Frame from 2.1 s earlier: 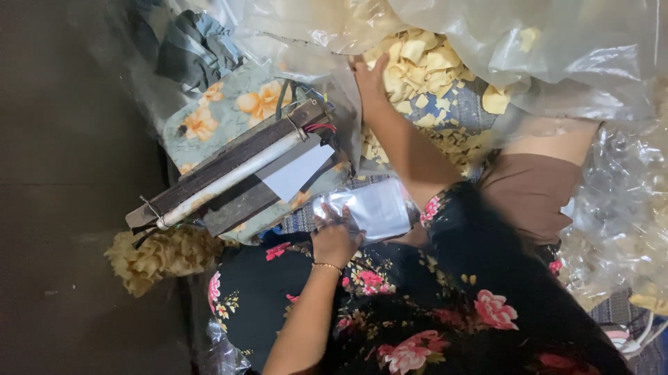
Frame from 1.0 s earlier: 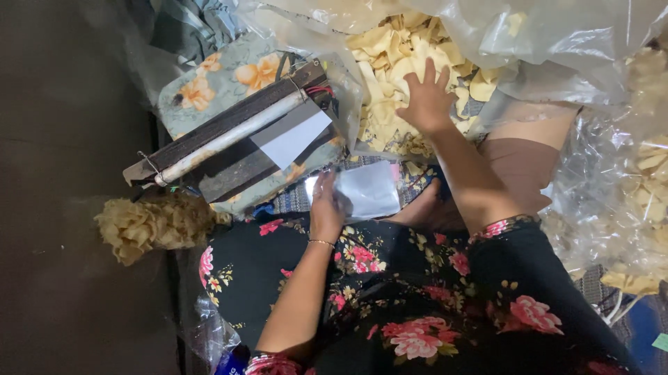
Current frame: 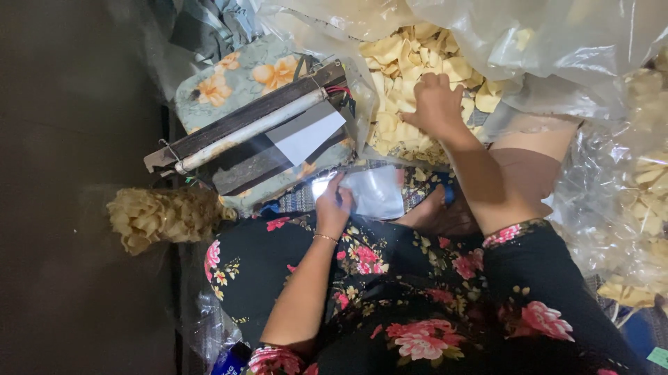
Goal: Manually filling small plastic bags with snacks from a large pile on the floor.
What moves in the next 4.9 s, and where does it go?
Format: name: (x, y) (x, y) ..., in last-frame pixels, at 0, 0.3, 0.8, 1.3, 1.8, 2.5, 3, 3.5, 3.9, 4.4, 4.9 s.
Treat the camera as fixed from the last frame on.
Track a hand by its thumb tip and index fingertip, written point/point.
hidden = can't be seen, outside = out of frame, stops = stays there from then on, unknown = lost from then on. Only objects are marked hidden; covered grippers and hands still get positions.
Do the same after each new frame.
small clear plastic bag: (365, 193) (368, 194) (368, 202) (384, 228) (374, 237) (365, 230) (367, 231) (392, 193) (420, 198) (412, 200) (395, 249)
small bunch of yellow chips: hidden (421, 108) (442, 122) (391, 232) (375, 241) (362, 233) (366, 234) (383, 230) (397, 227) (416, 222) (397, 285)
handful of large yellow chips: hidden hidden hidden hidden hidden (423, 98) (437, 101) (427, 177) (439, 190) (411, 179) (398, 233)
left hand: (344, 191)/(343, 174) (349, 202)/(354, 187) (360, 202)/(369, 201) (376, 234)/(383, 199) (357, 248)/(360, 220) (347, 244)/(348, 215) (347, 243)/(350, 214) (387, 194)/(390, 168) (412, 196)/(414, 157) (394, 197)/(395, 163) (386, 209)/(380, 168)
right hand: (400, 118)/(421, 103) (412, 120)/(415, 112) (444, 121)/(440, 114) (401, 254)/(391, 234) (391, 239)/(396, 235) (414, 125)/(411, 107) (436, 110)/(438, 94) (444, 176)/(422, 161) (434, 156)/(433, 151) (477, 138)/(484, 99) (415, 222)/(416, 220)

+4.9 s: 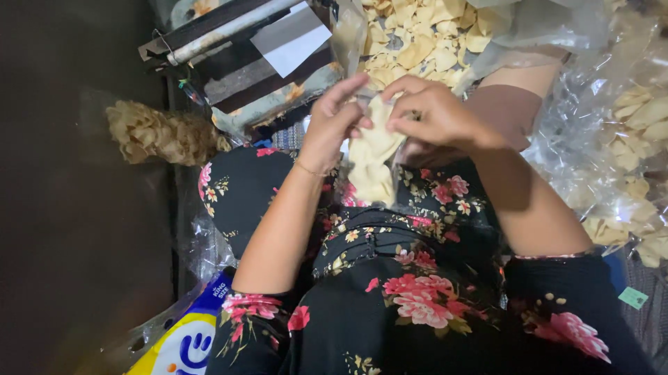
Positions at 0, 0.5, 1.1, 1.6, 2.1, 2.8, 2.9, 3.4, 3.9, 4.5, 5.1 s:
small clear plastic bag: (373, 156) (387, 188) (390, 190) (367, 197) (348, 187) (350, 173) (350, 173) (366, 116) (384, 106) (384, 155) (358, 191)
small bunch of yellow chips: (373, 187) (368, 221) (372, 213) hidden hidden hidden hidden hidden hidden hidden hidden
handful of large yellow chips: (376, 141) (395, 172) (410, 165) (365, 201) (344, 194) (348, 177) (347, 177) (361, 118) (375, 115) (379, 172) (355, 206)
handful of yellow chip pieces: hidden hidden hidden hidden hidden (363, 66) (364, 70) (419, 8) (404, 65) (390, 124) (360, 178)
left hand: (364, 112)/(360, 76) (378, 206)/(387, 177) (374, 206)/(383, 178) (368, 205)/(378, 186) (350, 217)/(352, 197) (355, 198)/(355, 182) (355, 197)/(354, 181) (371, 133)/(350, 99) (385, 126)/(364, 87) (375, 133)/(390, 113) (352, 206)/(358, 183)
right hand: (391, 125)/(392, 124) (407, 147)/(403, 142) (427, 140)/(428, 135) (380, 173)/(370, 166) (380, 78)/(381, 75) (363, 80)/(364, 79) (368, 78)/(365, 77) (410, 3)/outside (406, 74)/(391, 60) (392, 115)/(397, 111) (404, 92)/(411, 81)

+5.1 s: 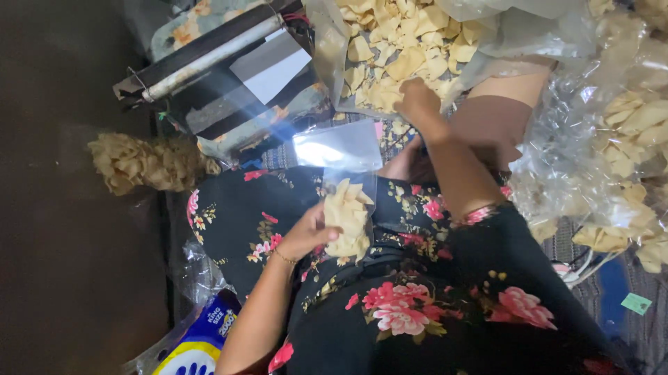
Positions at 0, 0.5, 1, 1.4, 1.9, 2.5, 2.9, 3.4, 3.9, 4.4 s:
small clear plastic bag: (348, 214) (351, 190) (350, 161) (354, 171) (352, 199) (347, 231) (340, 233) (341, 221) (337, 219) (319, 201)
handful of large yellow chips: (345, 229) (351, 201) (344, 168) (352, 183) (352, 207) (347, 243) (340, 243) (342, 230) (336, 224) (320, 203)
handful of yellow chip pieces: (350, 200) (350, 170) hidden hidden hidden hidden hidden hidden hidden hidden
pinch of yellow chips: (399, 99) (398, 94) (365, 111) (357, 146) hidden hidden hidden hidden hidden hidden
left hand: (342, 230)/(348, 205) (353, 204)/(347, 177) (356, 179)/(343, 138) (357, 182)/(354, 130) (346, 191)/(352, 150) (338, 201)/(343, 187) (338, 205)/(337, 197) (310, 201)/(322, 190) (290, 196)/(288, 197) (278, 198)/(284, 194)
right hand: (394, 104)/(400, 92) (398, 99)/(399, 93) (385, 92)/(374, 91) (372, 151)/(362, 137) (347, 171)/(350, 168) (359, 208)/(361, 194) (348, 210)/(337, 196) (377, 181)/(368, 176) (378, 191)/(382, 197) (352, 190)/(351, 187)

